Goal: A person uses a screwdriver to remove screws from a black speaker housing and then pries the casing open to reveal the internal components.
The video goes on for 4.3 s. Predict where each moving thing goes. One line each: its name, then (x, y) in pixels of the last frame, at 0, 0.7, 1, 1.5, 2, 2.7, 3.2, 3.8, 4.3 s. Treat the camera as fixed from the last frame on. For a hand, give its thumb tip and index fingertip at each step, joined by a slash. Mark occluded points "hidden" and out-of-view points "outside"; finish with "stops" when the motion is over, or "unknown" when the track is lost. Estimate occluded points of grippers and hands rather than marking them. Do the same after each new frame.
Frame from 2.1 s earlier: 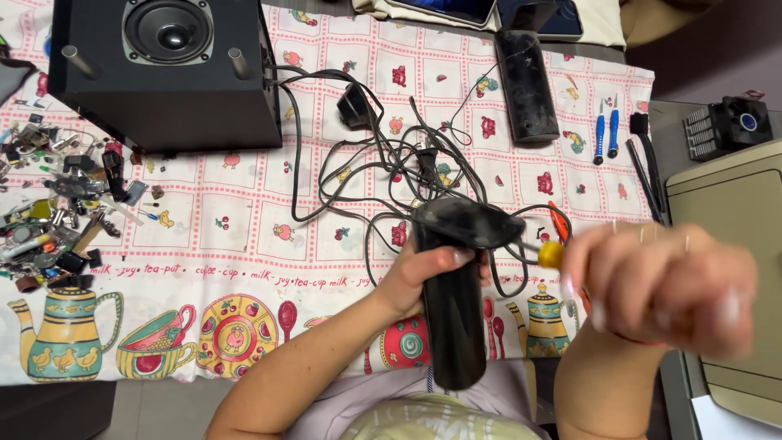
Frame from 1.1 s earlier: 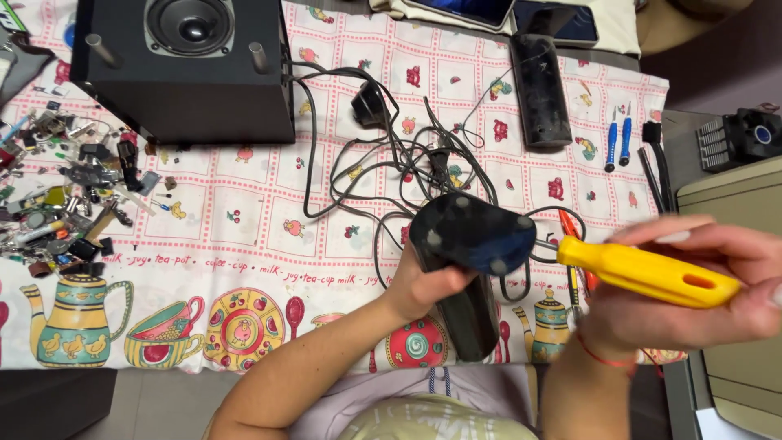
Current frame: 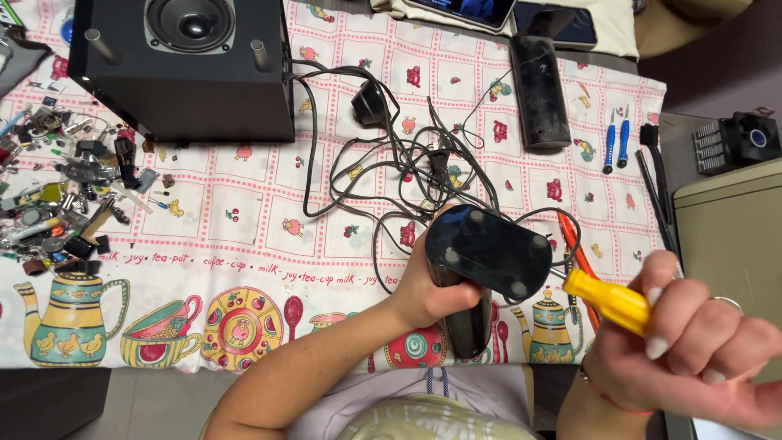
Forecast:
small black speaker with oval base: (474, 274) (471, 262) (469, 263) (461, 254) (454, 255) (461, 263) (438, 244) (438, 249) (433, 247)
yellow-handled screwdriver: (593, 292) (588, 273) (587, 262) (578, 257) (565, 246) (589, 243) (560, 226) (559, 218) (547, 219)
left hand: (480, 284)/(482, 242) (474, 279)/(470, 234) (475, 274)/(472, 225) (468, 264)/(466, 228) (455, 245)/(464, 222) (466, 238)/(476, 229) (436, 215)/(459, 204) (427, 211)/(455, 208) (424, 214)/(451, 208)
right hand: outside/(710, 369) (640, 289)/(632, 278) (632, 282)/(640, 282) (707, 259)/(649, 211) (592, 273)/(610, 239) (716, 262)/(645, 295) (573, 250)/(590, 222) (592, 263)/(601, 259) (629, 250)/(583, 217)

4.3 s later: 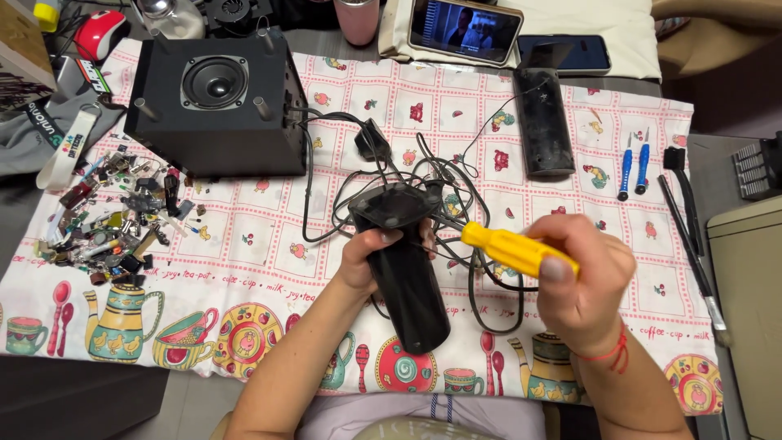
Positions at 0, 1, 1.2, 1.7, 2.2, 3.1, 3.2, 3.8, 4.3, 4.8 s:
small black speaker with oval base: (402, 266) (410, 269) (408, 269) (411, 272) (409, 270) (424, 282) (419, 282) (410, 271) (414, 276) (418, 286)
yellow-handled screwdriver: (486, 240) (484, 241) (486, 235) (478, 232) (491, 239) (493, 255) (490, 259) (487, 230) (496, 244) (519, 261)
left hand: (392, 235)/(422, 230) (402, 232)/(433, 218) (399, 233)/(430, 216) (400, 231)/(431, 211) (402, 235)/(433, 217) (418, 242)/(449, 236) (424, 243)/(441, 235) (401, 233)/(430, 217) (410, 237)/(440, 228) (423, 247)/(448, 246)
right hand: (553, 270)/(528, 239) (560, 272)/(515, 209) (548, 238)/(547, 218) (509, 292)/(511, 275) (575, 254)/(521, 209) (572, 303)/(568, 289) (569, 332)/(547, 315) (504, 255)/(513, 235) (591, 253)/(560, 288) (678, 342)/(575, 329)

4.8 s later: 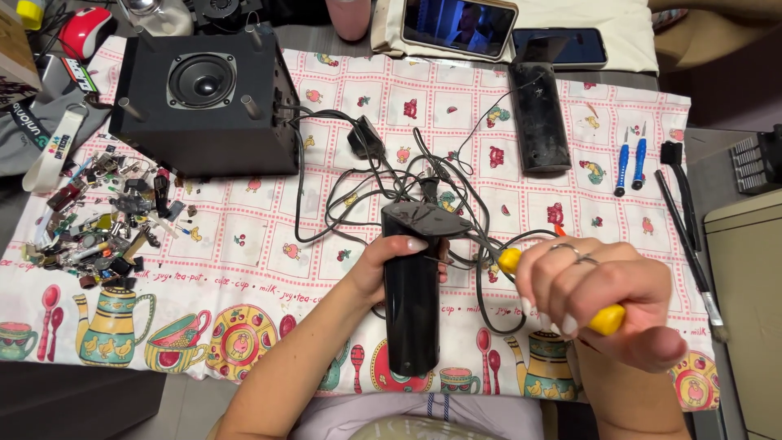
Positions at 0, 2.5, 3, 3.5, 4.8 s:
small black speaker with oval base: (413, 285) (458, 208) (463, 188) (457, 202) (361, 200)
yellow-handled screwdriver: (513, 262) hidden hidden (694, 304) (684, 286)
left hand: (418, 246)/(443, 244) (479, 240)/(464, 166) (479, 220)/(461, 152) (474, 224)/(452, 168) (354, 202)/(349, 159)

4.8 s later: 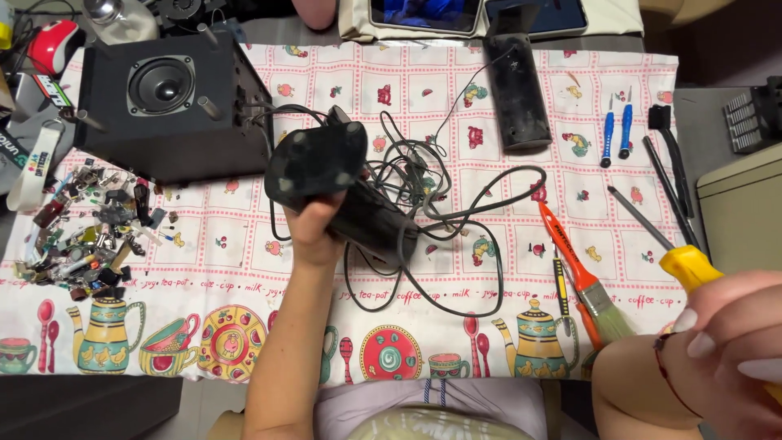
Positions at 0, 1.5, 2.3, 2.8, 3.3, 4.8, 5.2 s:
small black speaker with oval base: (342, 198) (283, 210) (316, 234) (351, 210) (365, 211) stops
yellow-handled screwdriver: (684, 264) hidden (637, 223) (637, 223) hidden hidden hidden
left hand: (334, 200)/(328, 156) (209, 181)/(249, 136) (265, 212)/(315, 167) (282, 194)/(340, 142) (312, 179)/(358, 155) (332, 207)/(367, 157) (351, 210)/(367, 157)
right hand: outside/(732, 380) (458, 208)/(451, 200) (531, 224)/(544, 223) (499, 244)/(503, 226) (408, 287)/(421, 231) (416, 325)/(402, 220) (409, 334)/(401, 228)

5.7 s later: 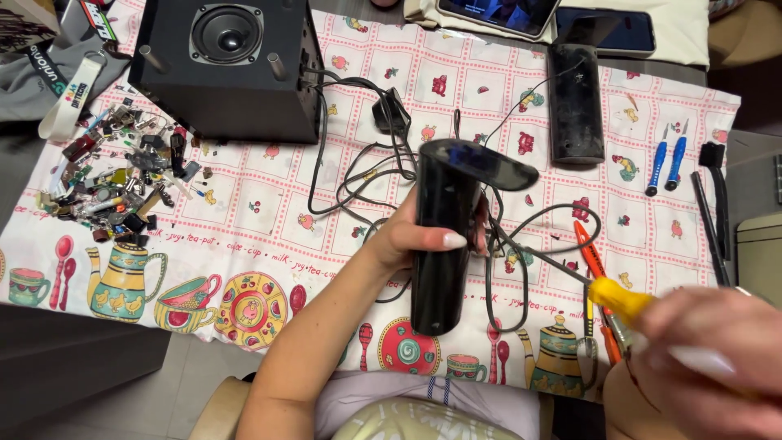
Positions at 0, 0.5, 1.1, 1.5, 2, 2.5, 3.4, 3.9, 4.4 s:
small black speaker with oval base: (444, 232) (473, 266) (467, 268) (468, 252) (480, 255) (477, 249) (474, 257) (469, 263) (466, 266)
yellow-handled screwdriver: (608, 295) (598, 323) (558, 308) (563, 302) (562, 317) (559, 316) (547, 320) stops
left hand: (458, 238)/(480, 202) (487, 274)/(513, 235) (486, 276)/(514, 230) (482, 267)/(504, 201) (495, 281)/(511, 213) (485, 265)/(497, 205) (476, 272)/(503, 199) (475, 276)/(499, 203) (474, 277)/(497, 206)
right hand: (735, 407)/(681, 365) (600, 348)/(641, 396) outside/(571, 392) (627, 344)/(585, 313) (593, 359)/(572, 328) (610, 351)/(581, 378) (578, 339)/(545, 358) (571, 366)/(564, 345) (563, 380)/(597, 339)

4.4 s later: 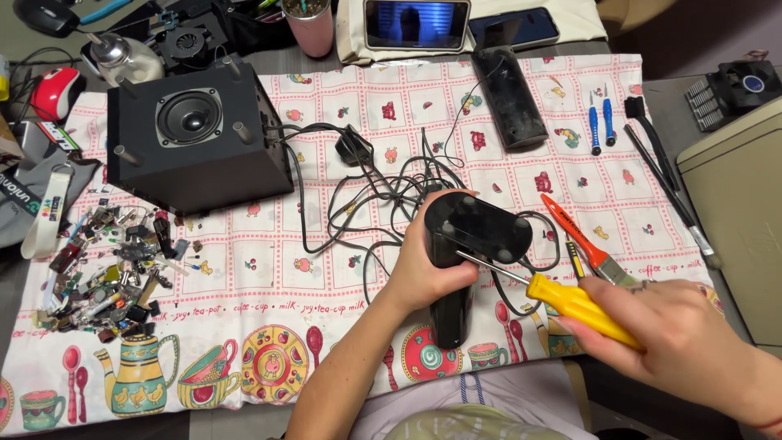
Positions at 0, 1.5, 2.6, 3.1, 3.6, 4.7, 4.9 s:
small black speaker with oval base: (461, 257) (459, 252) (474, 274) (475, 277) (477, 298) (454, 253) (450, 238)
yellow-handled screwdriver: (550, 293) (551, 275) (572, 295) (574, 295) (562, 277) (541, 254) (537, 257)
left hand: (470, 264)/(471, 198) (473, 255)/(468, 191) (492, 275)/(482, 213) (492, 276)/(485, 216) (500, 273)/(495, 227) (463, 246)/(449, 191) (460, 241)/(439, 181)
right hand: (574, 331)/(590, 286) (573, 285)/(553, 283) (579, 316)/(571, 296) (579, 319)/(575, 290) (566, 313)/(575, 274) (656, 202)/(544, 208) (564, 221)/(522, 271)

